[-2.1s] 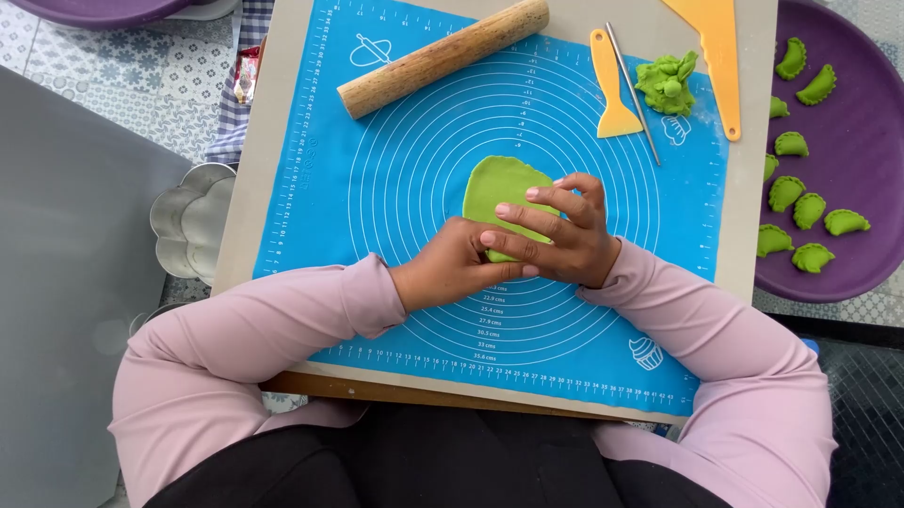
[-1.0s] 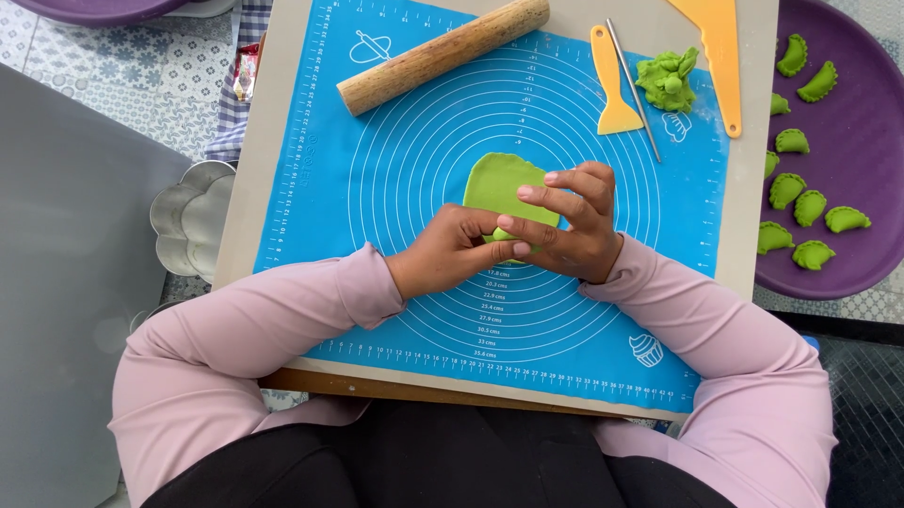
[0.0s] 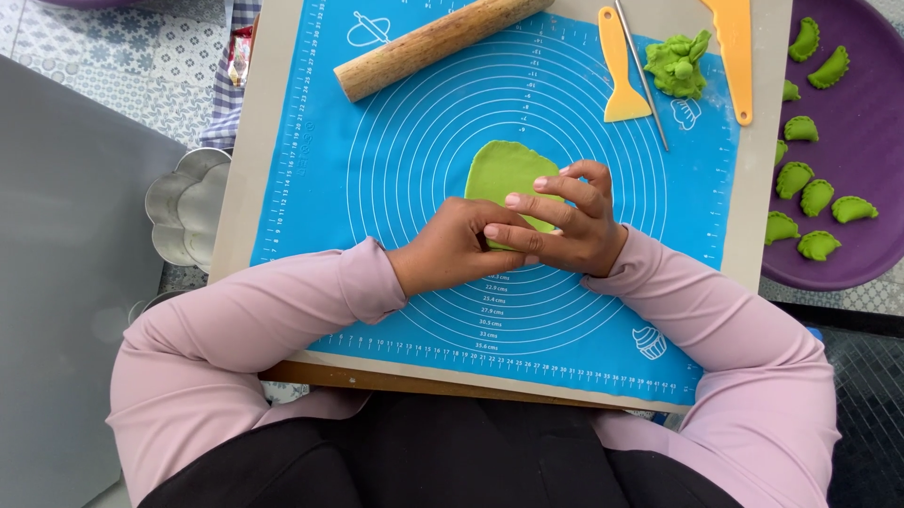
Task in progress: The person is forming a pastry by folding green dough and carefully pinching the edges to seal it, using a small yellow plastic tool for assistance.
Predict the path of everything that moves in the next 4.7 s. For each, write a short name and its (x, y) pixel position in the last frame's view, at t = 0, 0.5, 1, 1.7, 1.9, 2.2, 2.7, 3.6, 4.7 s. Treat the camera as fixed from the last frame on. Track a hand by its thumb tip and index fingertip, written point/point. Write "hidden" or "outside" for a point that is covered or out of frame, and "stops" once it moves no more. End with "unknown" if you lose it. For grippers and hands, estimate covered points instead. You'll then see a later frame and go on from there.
flat green dough wrapper: (513, 193) (513, 193) (513, 193) (513, 193) (513, 193) (513, 193) (513, 193) (520, 178) (520, 163)
small green dough filling lump: (503, 241) (507, 233) (512, 223) (530, 212) (523, 190) (508, 207) (527, 191) hidden hidden
left hand: (530, 254)/(537, 235) (532, 250)/(535, 228) (527, 239)/(529, 232) (510, 201)/(540, 190) (487, 169)/(510, 152) (488, 167)/(501, 168) (508, 220)/(522, 206) (513, 216)/(523, 193) (485, 165)/(493, 142)
right hand: (504, 231)/(488, 230) (504, 221)/(495, 221) (513, 233)/(511, 211) (520, 234)/(518, 188) (516, 211)/(518, 169) (509, 219)/(496, 190) (512, 215)/(511, 167) (533, 186)/(531, 186) (523, 143)/(526, 133)

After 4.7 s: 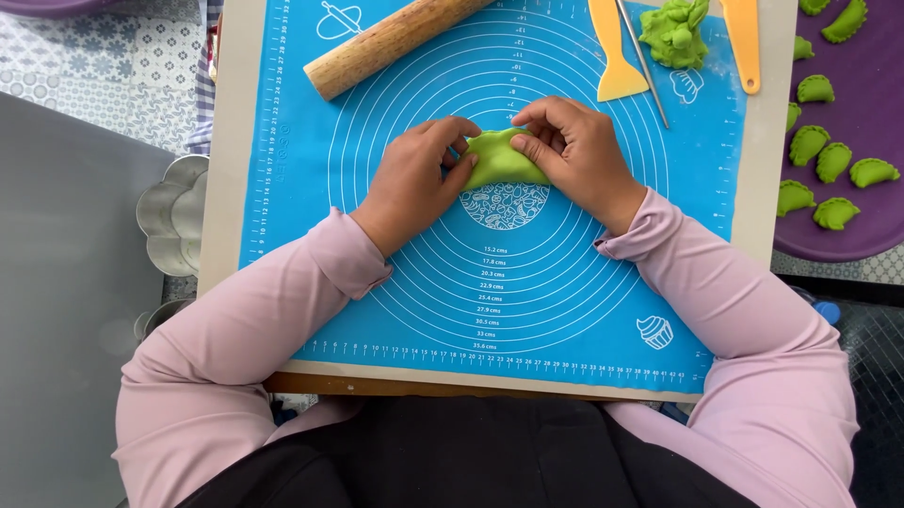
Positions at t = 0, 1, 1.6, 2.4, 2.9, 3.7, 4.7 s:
flat green dough wrapper: (503, 159) (507, 157) (510, 157) (498, 158) (498, 160) (518, 148) (504, 214)
left hand: (472, 159)/(478, 134) (496, 175)/(504, 120) (511, 230)/(503, 132) (484, 177)/(494, 148) (500, 204)/(483, 100) (516, 225)/(474, 86) (513, 263)/(538, 171)
right hand: (511, 132)/(513, 121) (531, 163)/(510, 116) (510, 224)/(520, 117) (508, 181)/(497, 149) (503, 186)/(499, 138) (525, 164)/(518, 130) (558, 121)/(582, 61)

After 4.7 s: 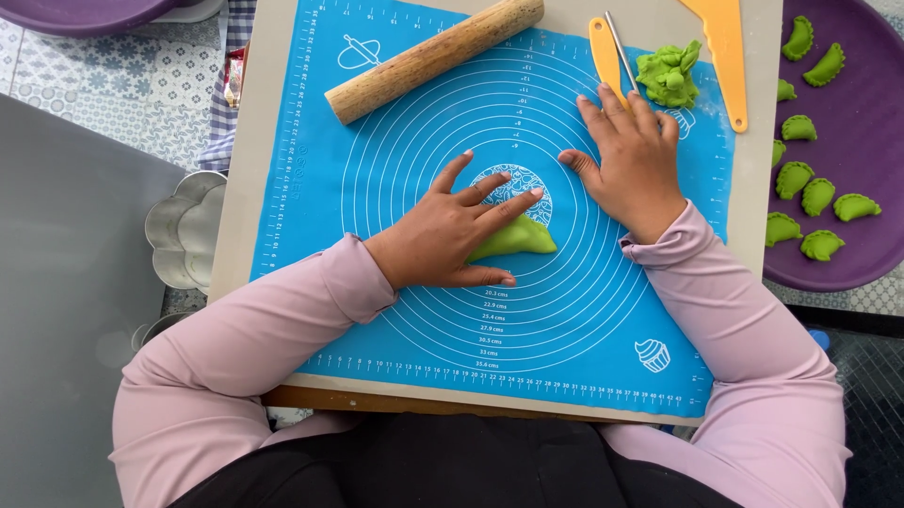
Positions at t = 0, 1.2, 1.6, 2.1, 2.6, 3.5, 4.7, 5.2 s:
small yellow plastic spatula: (607, 73) (566, 128) (574, 118) (579, 152) (553, 176) (545, 186) (563, 200) (602, 186)
left hand: (517, 283)/(543, 196) (518, 308)/(557, 225) (514, 300)/(559, 228) (520, 285)/(559, 218) (522, 275)/(547, 203) (516, 262)/(538, 192) (510, 280)/(550, 219) (512, 295)/(553, 225)
right hand: (561, 150)/(583, 97) (573, 140)/(550, 112) (580, 114)/(565, 91) (556, 186)/(565, 125) (521, 197)/(533, 152) (515, 203)/(527, 166) (538, 225)/(534, 175) (578, 182)/(552, 183)

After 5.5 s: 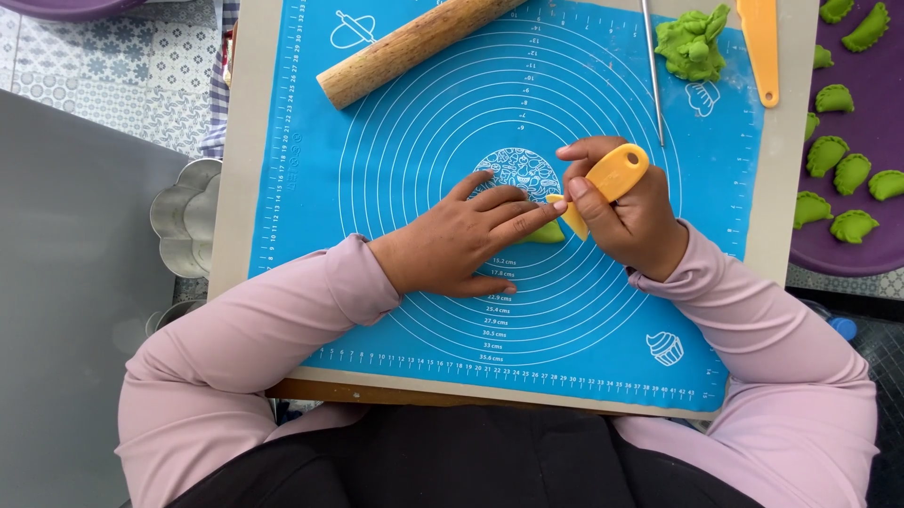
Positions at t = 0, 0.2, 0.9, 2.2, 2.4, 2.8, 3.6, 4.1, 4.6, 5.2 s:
small yellow plastic spatula: (600, 186) (601, 186) (590, 198) (585, 197) (591, 201) (609, 208) (575, 226) (570, 213) (564, 215) (560, 216)
left hand: (518, 286)/(561, 210) (520, 286)/(562, 210) (520, 277)/(563, 218) (520, 277)/(558, 209) (520, 276)/(561, 210) (525, 259)/(546, 174) (521, 258)/(547, 179) (519, 260)/(548, 183) (521, 251)/(543, 171) (519, 244)/(535, 171)
right hand: (578, 180)/(562, 155) (577, 179)/(565, 152) (565, 188)/(573, 151) (567, 181)/(571, 158) (574, 188)/(578, 162) (581, 196)/(609, 170) (559, 215)/(567, 213) (550, 204)/(557, 189) (555, 226)/(560, 194) (550, 223)/(551, 202)

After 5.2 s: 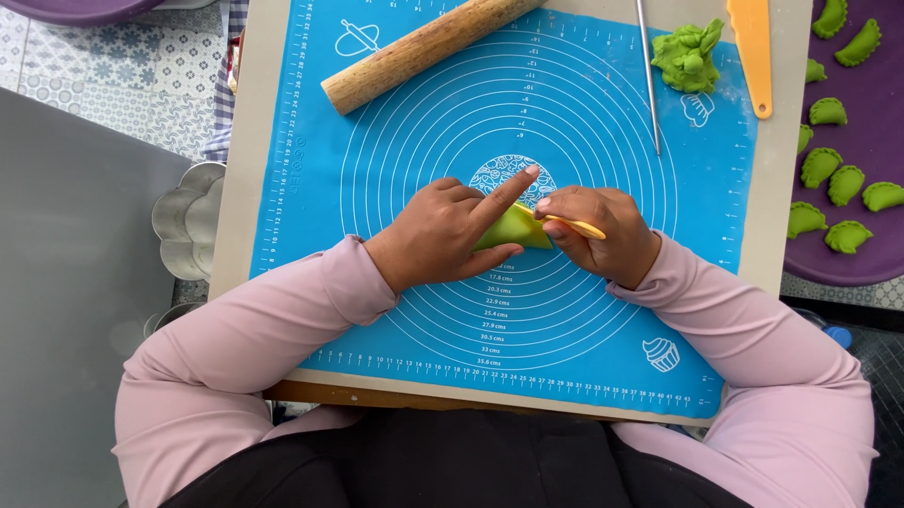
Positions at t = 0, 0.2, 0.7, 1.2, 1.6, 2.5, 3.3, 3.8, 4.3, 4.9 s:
small yellow plastic spatula: (558, 222) (555, 216) (556, 201) (562, 199) (548, 204) (548, 199) (544, 175) (553, 174) (531, 190) (526, 188)
thin green dough trimming strip: hidden hidden hidden (518, 198) (515, 198) (516, 194) (510, 196) (513, 193) (505, 205) (486, 206)
left hand: (517, 249)/(534, 177) (516, 245)/(533, 172) (489, 265)/(506, 190) (479, 266)/(496, 198) (480, 269)/(497, 194) (479, 275)/(493, 191) (482, 266)/(493, 185) (476, 262)/(486, 187) (474, 256)/(483, 187) (466, 244)/(481, 183)
right hand: (548, 229)/(549, 208) (541, 222)/(537, 210) (542, 199)/(540, 192) (555, 208)/(558, 179) (534, 215)/(538, 187) (532, 201)/(538, 181) (518, 192)/(523, 186) (518, 188)/(522, 182) (505, 202)/(510, 200) (502, 198)/(513, 198)

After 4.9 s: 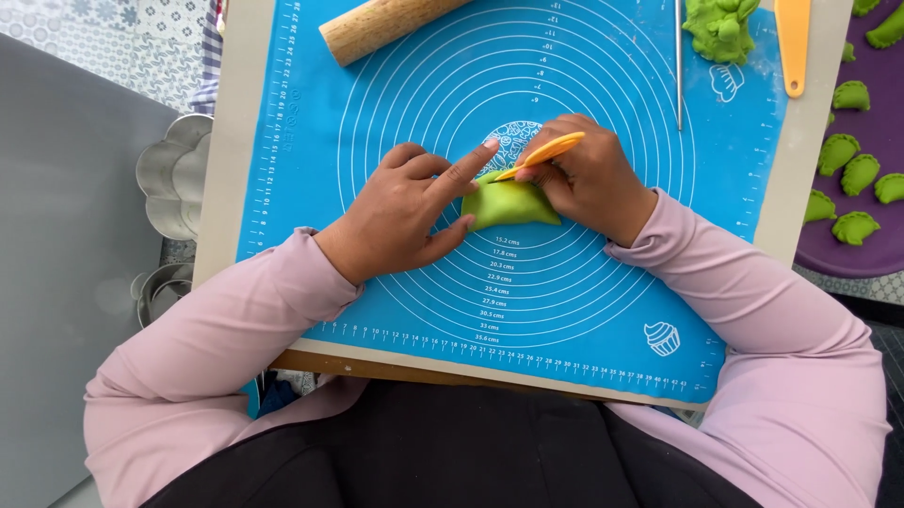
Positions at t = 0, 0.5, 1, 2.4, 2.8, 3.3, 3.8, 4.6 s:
small yellow plastic spatula: (540, 157) (496, 171) (511, 151) (488, 194) (533, 127) (527, 64) stops
thin green dough trimming strip: (496, 175) (488, 176) (481, 176) (468, 164) (486, 143) (490, 137) (476, 164) (487, 154)
left hand: (472, 215)/(493, 149) (450, 188)/(474, 127) (472, 242)/(486, 140) (461, 223)/(469, 195) (464, 221)/(467, 199) (468, 203)/(476, 176) (467, 182)/(475, 167) (459, 171)/(466, 149)
right hand: (513, 167)/(525, 168) (472, 189)/(487, 184) (487, 155)/(499, 166) (465, 210)/(472, 207) (493, 148)/(500, 148) (522, 78)/(553, 14) (483, 164)/(468, 154) (491, 156)/(476, 151)

